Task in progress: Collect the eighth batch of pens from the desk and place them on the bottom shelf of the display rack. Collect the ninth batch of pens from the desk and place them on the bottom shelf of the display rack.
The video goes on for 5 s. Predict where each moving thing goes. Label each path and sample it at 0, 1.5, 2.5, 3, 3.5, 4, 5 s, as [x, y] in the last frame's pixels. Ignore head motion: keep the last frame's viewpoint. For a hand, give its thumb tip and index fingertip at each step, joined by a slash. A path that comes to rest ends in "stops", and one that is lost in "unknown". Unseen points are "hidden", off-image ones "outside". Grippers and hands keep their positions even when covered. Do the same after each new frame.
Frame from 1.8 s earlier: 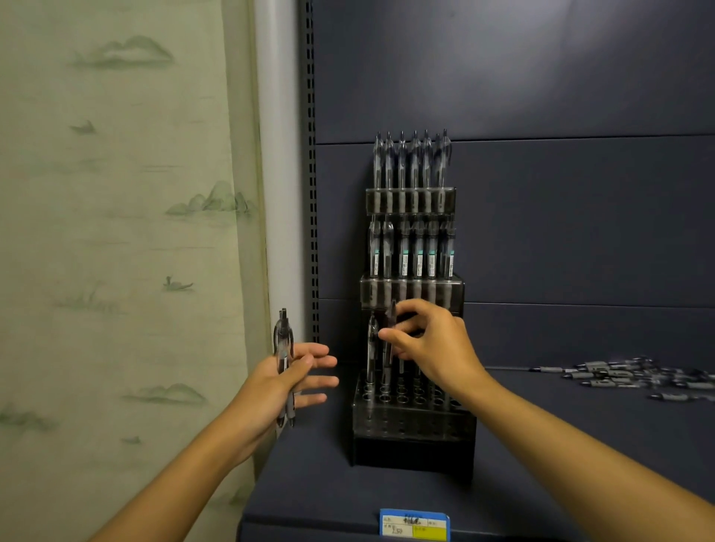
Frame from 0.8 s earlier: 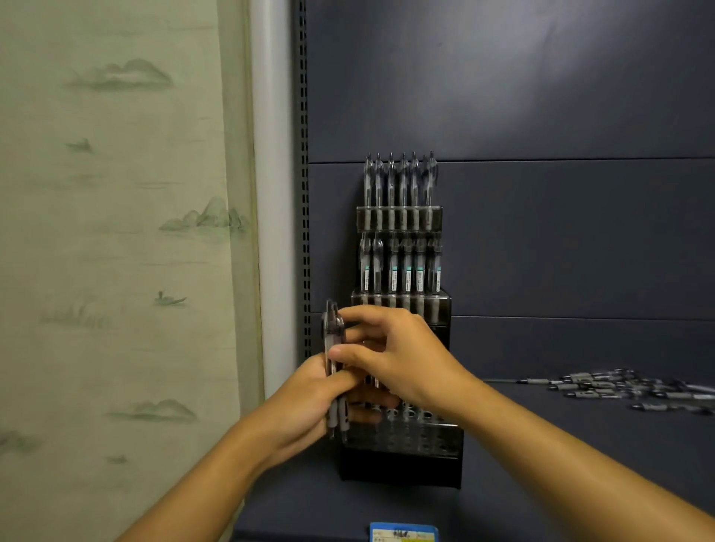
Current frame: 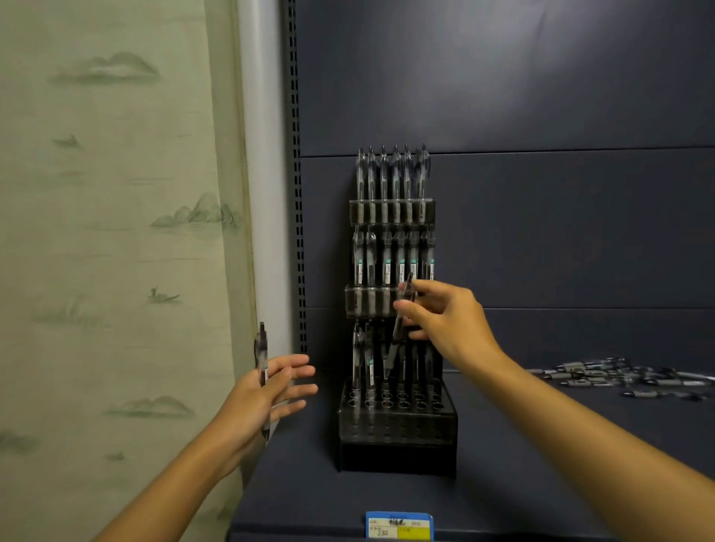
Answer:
clear black gel pen: [400, 324] hidden [387, 359] [387, 359] hidden hidden hidden
clear black gel pen: [264, 382] [304, 362] [407, 340] [402, 361] hidden hidden hidden
left hand: [291, 368]/[307, 360] [332, 346]/[351, 340] [327, 357]/[336, 345] [327, 363]/[338, 351] [407, 352]/[426, 343] [611, 403]/[613, 384] [638, 387]/[608, 365]
right hand: [400, 301]/[406, 278] [313, 338]/[320, 327] [406, 311]/[405, 311] [392, 350]/[402, 351] [448, 353]/[455, 351] [634, 401]/[624, 389] [641, 389]/[621, 364]

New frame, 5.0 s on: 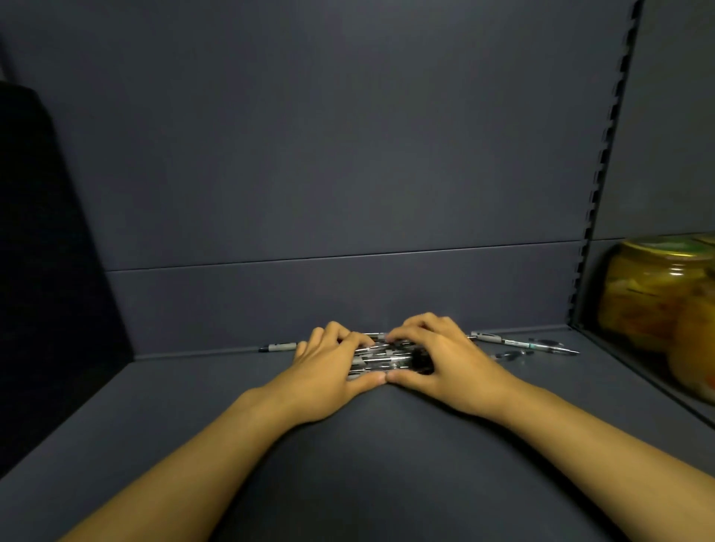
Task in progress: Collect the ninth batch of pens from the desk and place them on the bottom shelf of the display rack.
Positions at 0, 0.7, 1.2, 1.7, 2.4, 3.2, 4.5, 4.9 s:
bunch of gel pens: [382, 358] [379, 374] [391, 373] [386, 373] [391, 386] [346, 314] [382, 325] [388, 342]
left hand: [387, 369]/[376, 335] [404, 387]/[387, 349] [405, 392]/[382, 362] [406, 392]/[384, 358] [398, 398]/[392, 373] [362, 305]/[360, 306] [388, 310]/[411, 302] [404, 343]/[411, 319]
right hand: [384, 374]/[381, 336] [391, 362]/[378, 350] [419, 335]/[407, 339] [397, 348]/[384, 338] [385, 344]/[372, 344] [389, 335]/[397, 291] [338, 312]/[367, 260] [344, 330]/[367, 305]

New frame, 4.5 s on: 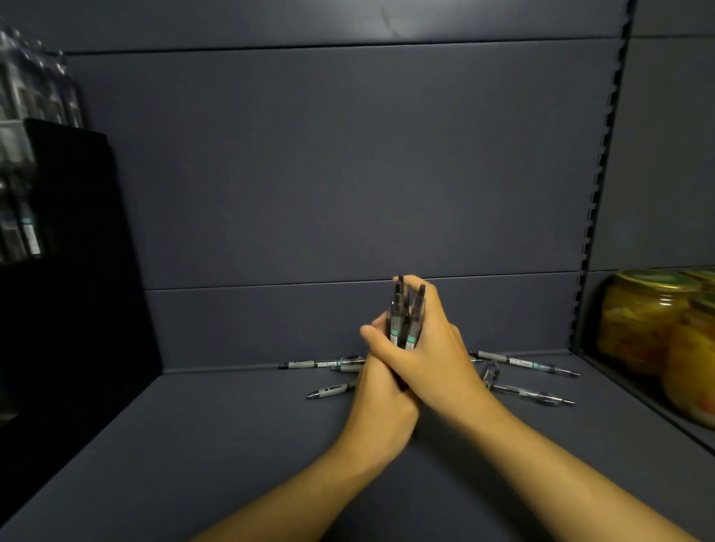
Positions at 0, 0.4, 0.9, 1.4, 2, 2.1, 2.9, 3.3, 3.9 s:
bunch of gel pens: [402, 341] [406, 358] [398, 356] [300, 330] outside outside outside outside outside
left hand: [407, 328]/[427, 322] [419, 360]/[425, 337] [409, 365]/[417, 337] [321, 325]/[338, 329] outside outside outside outside outside
right hand: [363, 329]/[389, 283] [366, 346]/[386, 323] [372, 336]/[381, 328] [323, 305]/[310, 302] outside outside outside outside outside

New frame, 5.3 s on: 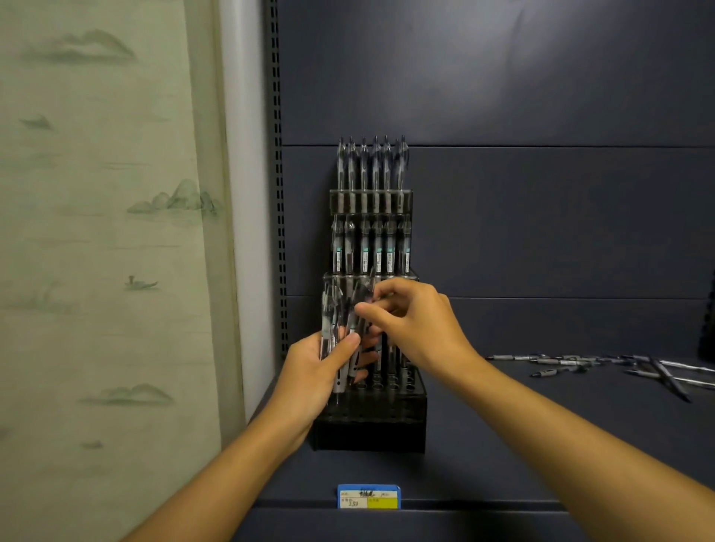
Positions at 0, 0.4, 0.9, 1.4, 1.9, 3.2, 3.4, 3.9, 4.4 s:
bunch of gel pens: [337, 341] [302, 340] [294, 342] [292, 342] [311, 339] [246, 366] [252, 366] [272, 349] [283, 356]
clear black gel pen: [360, 318] [413, 316] [408, 341] [406, 346] hidden hidden hidden hidden hidden
clear black gel pen: hidden hidden hidden hidden [336, 331] [334, 331] [331, 347] stops
left hand: [353, 332]/[362, 326] [316, 325]/[329, 317] [307, 322]/[320, 315] [303, 322]/[315, 320] [332, 327]/[343, 317] [263, 349]/[279, 346] [268, 350]/[285, 346] [290, 333]/[308, 329] [308, 335]/[327, 328]
right hand: [357, 301]/[366, 298] [414, 295]/[417, 288] [404, 323]/[409, 319] [399, 334]/[416, 336] [341, 305]/[346, 295] [334, 306]/[337, 296] [329, 327]/[338, 322] [324, 314]/[337, 309] [337, 282]/[339, 285]

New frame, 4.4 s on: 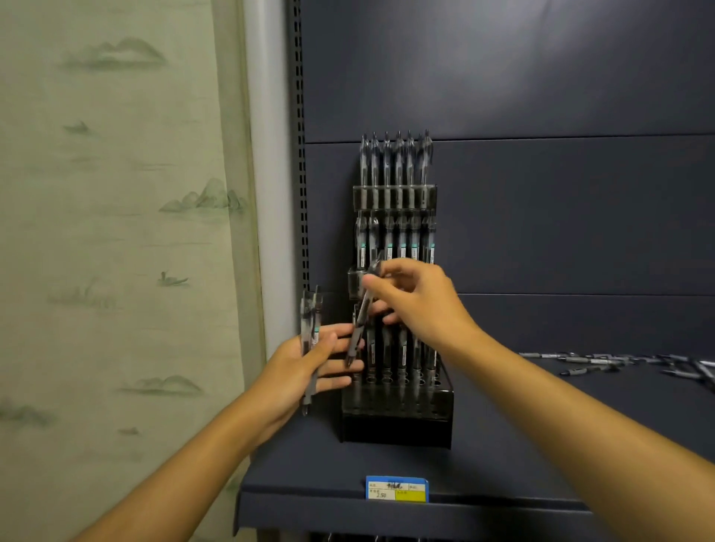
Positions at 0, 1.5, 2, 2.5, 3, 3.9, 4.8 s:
clear black gel pen: [363, 311] [372, 343] stops
clear black gel pen: hidden hidden [353, 325] [399, 315] [387, 343] hidden [390, 344]
clear black gel pen: hidden hidden [319, 354] [278, 354] [282, 355] [340, 329] [410, 327]
left hand: [334, 328]/[353, 322] [328, 327]/[346, 325] [348, 335]/[370, 332] [305, 335]/[324, 334] [308, 336]/[327, 337] [367, 328]/[381, 317] [317, 351]/[329, 337]
right hand: [364, 276]/[365, 280] [358, 315]/[362, 316] [349, 290]/[351, 282] [395, 284]/[402, 277] [377, 331]/[395, 329] [335, 302]/[341, 306] [408, 305]/[410, 301]

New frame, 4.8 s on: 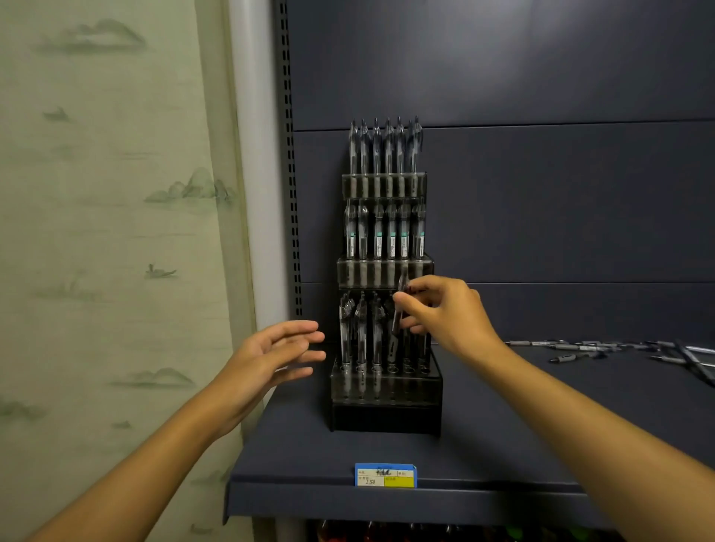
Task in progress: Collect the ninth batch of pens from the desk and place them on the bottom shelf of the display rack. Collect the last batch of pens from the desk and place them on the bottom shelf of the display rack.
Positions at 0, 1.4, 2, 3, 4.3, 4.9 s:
bunch of grey-grip gel pens: [598, 350] [598, 350] [604, 349] [591, 358] [594, 365] [597, 368]
left hand: [305, 341]/[317, 327] [593, 375]/[603, 361] [582, 351]/[584, 346] [623, 359]/[610, 335] [631, 367]/[615, 336] [635, 372]/[613, 356]
right hand: [396, 294]/[398, 289] [621, 371]/[614, 364] [687, 363]/[669, 343] [626, 359]/[606, 342] [636, 353]/[613, 348] [629, 343]/[616, 347]

